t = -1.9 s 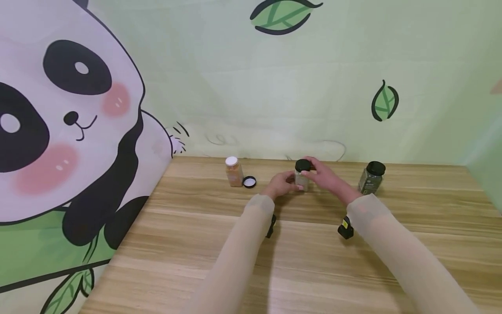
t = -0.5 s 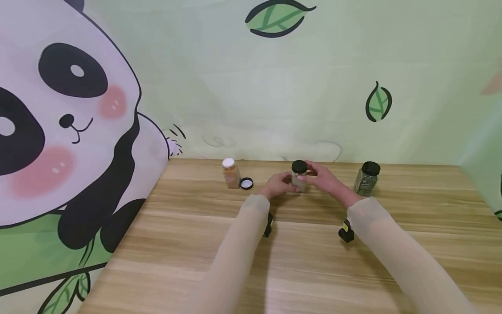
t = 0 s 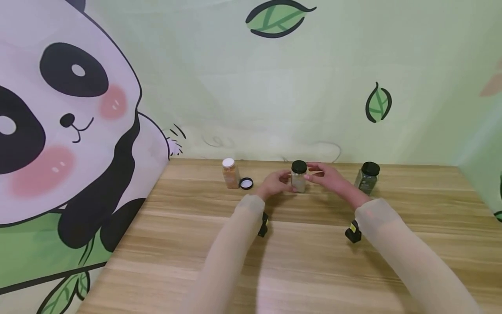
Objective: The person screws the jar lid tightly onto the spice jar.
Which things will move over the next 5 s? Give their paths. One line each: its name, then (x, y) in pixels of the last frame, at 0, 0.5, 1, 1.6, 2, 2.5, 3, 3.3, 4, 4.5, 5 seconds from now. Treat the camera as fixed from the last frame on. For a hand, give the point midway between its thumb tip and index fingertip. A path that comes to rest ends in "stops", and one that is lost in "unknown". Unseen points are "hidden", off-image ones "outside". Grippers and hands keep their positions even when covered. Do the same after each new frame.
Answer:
left hand: (288, 179) (281, 177) (279, 185) (286, 195) (289, 201) (283, 207) (269, 211) (263, 213) (237, 205) (224, 192) (219, 181)
right hand: (298, 169) (304, 170) (309, 177) (308, 188) (305, 195) (299, 200) (288, 206) (281, 208) (262, 205) (252, 197) (246, 190)

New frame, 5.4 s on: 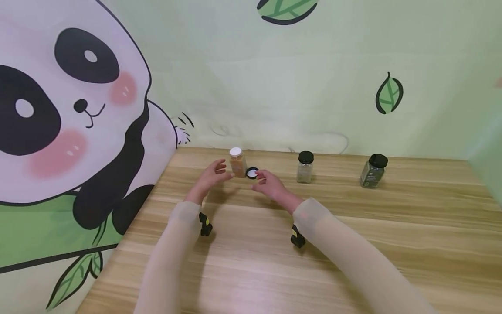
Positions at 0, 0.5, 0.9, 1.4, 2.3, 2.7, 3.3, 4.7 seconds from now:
black jar lid: (253, 173) (253, 173) (253, 173) (253, 173) (253, 173) (253, 172) (254, 173) (248, 155)
left hand: (228, 166) (230, 165) (234, 165) (238, 166) stops
right hand: (250, 177) (252, 175) (253, 174) (254, 173) (250, 174) (250, 174) (250, 174) (245, 156)

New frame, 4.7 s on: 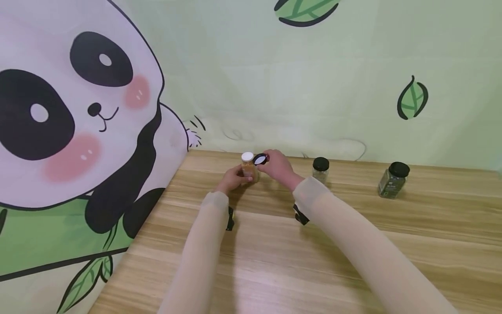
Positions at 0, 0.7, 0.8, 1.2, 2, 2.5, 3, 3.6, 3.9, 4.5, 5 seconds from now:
black jar lid: (260, 160) (252, 153) (251, 153) (247, 154) stops
right hand: (256, 161) (248, 154) stops

